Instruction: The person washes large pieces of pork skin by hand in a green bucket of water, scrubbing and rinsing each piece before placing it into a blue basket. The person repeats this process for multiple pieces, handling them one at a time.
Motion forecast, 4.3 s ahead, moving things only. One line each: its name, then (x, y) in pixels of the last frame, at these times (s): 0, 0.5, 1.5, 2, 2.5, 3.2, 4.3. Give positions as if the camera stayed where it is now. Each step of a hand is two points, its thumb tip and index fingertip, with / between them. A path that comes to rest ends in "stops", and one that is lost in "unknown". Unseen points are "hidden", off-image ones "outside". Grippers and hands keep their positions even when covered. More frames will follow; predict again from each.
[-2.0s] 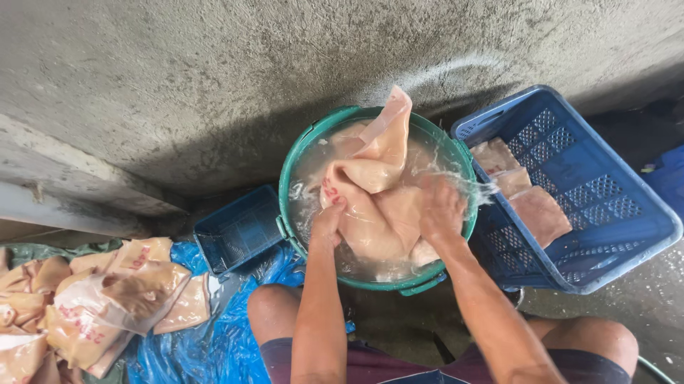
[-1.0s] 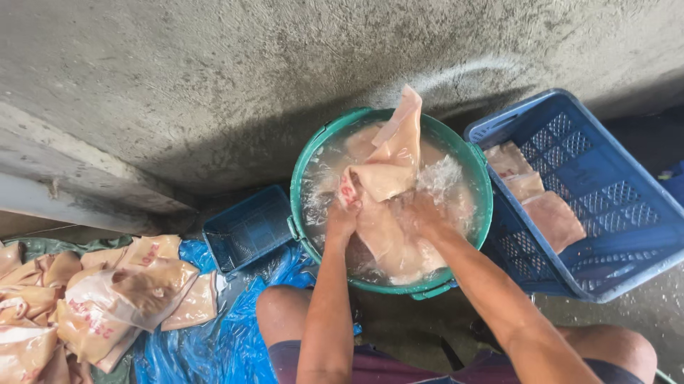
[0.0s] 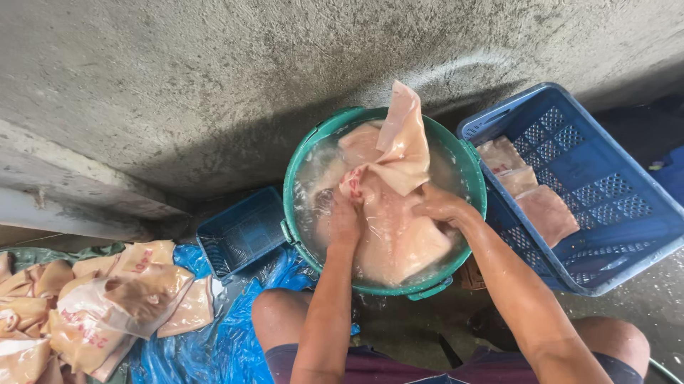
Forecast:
pork skin stamped 2626: (390, 197) (361, 185) (362, 190) (365, 183) (371, 193) (364, 204) (366, 202)
left hand: (362, 199)/(340, 184) (360, 198)/(343, 185) (364, 185)/(343, 172) (400, 274)/(392, 248) (356, 172)/(352, 167) (337, 183)/(340, 183) (345, 178)/(342, 170)
right hand: (408, 210)/(410, 186) (344, 208)/(337, 186) (388, 175)/(385, 159) (413, 133)/(406, 122) (371, 130)/(356, 112) (349, 183)/(345, 170) (371, 214)/(367, 202)

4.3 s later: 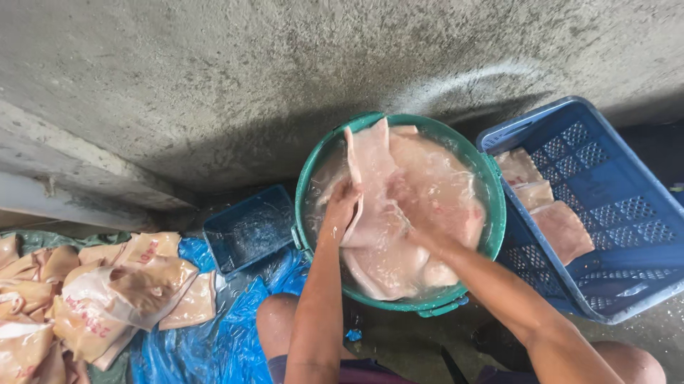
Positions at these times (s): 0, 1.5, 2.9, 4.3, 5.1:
pork skin stamped 2626: (379, 213) (378, 214) (402, 200) (438, 217) (501, 230)
left hand: (359, 187)/(356, 178) (348, 193)/(342, 188) (421, 174)/(431, 176) (416, 225)/(405, 183) (462, 215)/(471, 192)
right hand: (384, 226)/(380, 213) (373, 220)/(378, 191) (433, 203)/(437, 179) (476, 181)/(465, 176) (494, 225)/(491, 189)

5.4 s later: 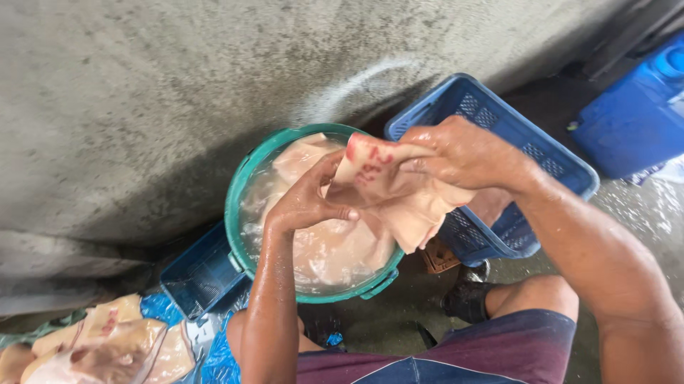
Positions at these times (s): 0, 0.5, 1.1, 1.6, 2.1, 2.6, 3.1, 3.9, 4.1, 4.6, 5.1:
pork skin stamped 2626: (404, 192) (545, 145) (500, 198) (472, 223) (482, 205) stops
pork skin stamped 96762: (326, 229) (326, 229) (326, 229) (326, 229) (326, 229) (326, 229) (326, 229) (286, 219) (266, 225) (237, 267) (254, 262)
left hand: (360, 218)/(352, 152) (465, 170)/(475, 159) (469, 208)/(462, 212) (455, 222)/(447, 214) (476, 184)/(454, 150) (396, 146)/(391, 106) (306, 203)/(283, 194) (314, 208)/(291, 201) (317, 210)/(297, 200) (265, 211)/(253, 201) (285, 233)/(259, 220)
right hand: (413, 166)/(397, 151) (561, 123)/(555, 104) (528, 185)/(533, 181) (501, 210)/(503, 207) (497, 190)/(496, 186) (412, 155)/(416, 135) (313, 226)/(330, 184) (345, 186)/(347, 171) (327, 197)/(327, 185) (291, 265)/(293, 258) (300, 236)/(301, 226)

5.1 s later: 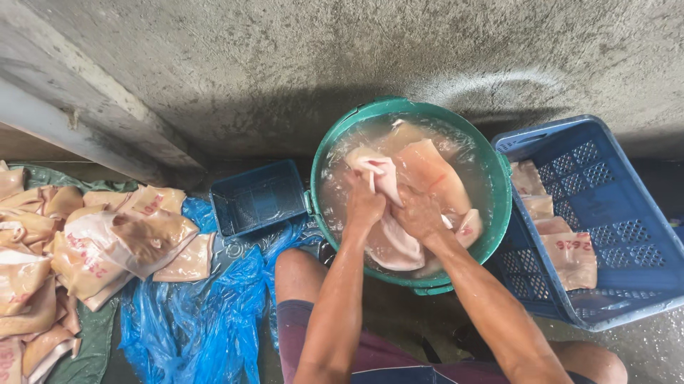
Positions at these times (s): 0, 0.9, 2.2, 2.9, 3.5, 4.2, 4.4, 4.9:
pork skin stamped 96762: (387, 208) (412, 203) (404, 195) (399, 206) (412, 203) (393, 203) (426, 194) (420, 200)
left hand: (377, 195)/(357, 171) (390, 197)/(377, 181) (405, 173)/(392, 150) (386, 176)/(384, 182) (382, 174)/(378, 173) (420, 176)/(413, 139) (428, 180)/(416, 112) (403, 171)/(397, 157)
right hand: (392, 204)/(397, 195) (430, 192)/(432, 178) (427, 185)/(443, 170) (424, 180)/(430, 162) (393, 214)/(398, 186) (426, 203)/(428, 180) (460, 185)/(460, 156) (416, 178)/(426, 152)

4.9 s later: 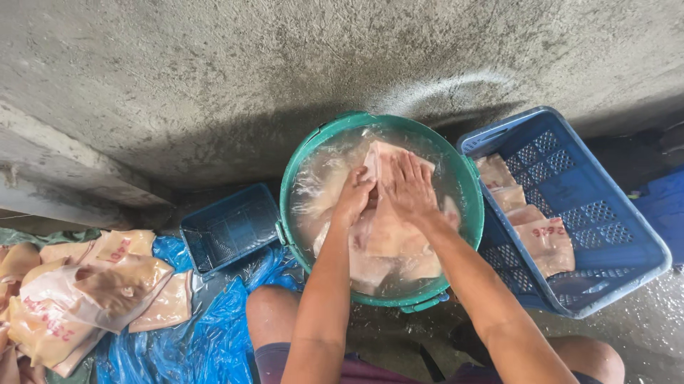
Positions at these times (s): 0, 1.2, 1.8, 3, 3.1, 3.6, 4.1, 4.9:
pork skin stamped 96762: (393, 208) (389, 211) (403, 198) (386, 209) (389, 211) (381, 207) (389, 199) (375, 202)
left hand: (373, 181)/(366, 167) (369, 192)/(360, 164) (379, 194)/(375, 189) (357, 181)/(364, 184) (359, 181)/(361, 180) (353, 178)/(346, 166) (353, 175)/(350, 169) (336, 180)/(339, 177)
right hand: (386, 186)/(392, 159) (411, 261)/(386, 228) (425, 138)/(417, 123) (355, 193)/(352, 171) (362, 192)/(363, 169) (375, 208)/(399, 165) (419, 179)/(420, 156) (352, 217)/(349, 184)

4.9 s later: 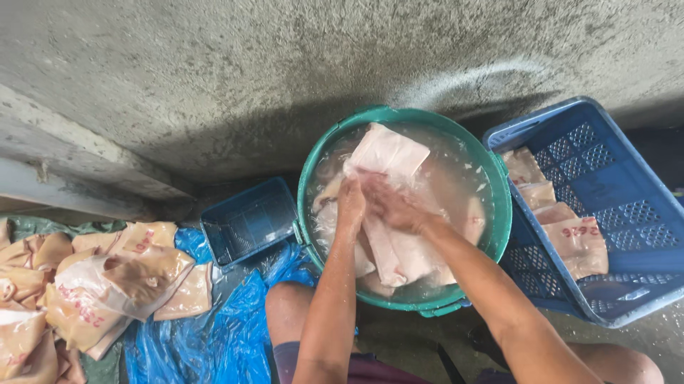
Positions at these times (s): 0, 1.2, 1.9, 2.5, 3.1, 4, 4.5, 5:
pork skin stamped 96762: (390, 203) (386, 192) (406, 192) (446, 212) (485, 224) (465, 222) (483, 222) (528, 216)
left hand: (351, 179)/(354, 176) (357, 178)/(341, 167) (382, 177)/(389, 173) (422, 209)/(424, 191) (441, 239)/(435, 174) (432, 216)/(432, 201) (447, 222)/(445, 206) (481, 215)/(488, 195)
right hand: (366, 217)/(364, 183) (393, 218)/(409, 187) (415, 170)/(409, 162) (474, 190)/(497, 151) (517, 217)/(507, 193) (495, 222)/(499, 199) (513, 224)/(519, 207) (553, 222)/(565, 204)

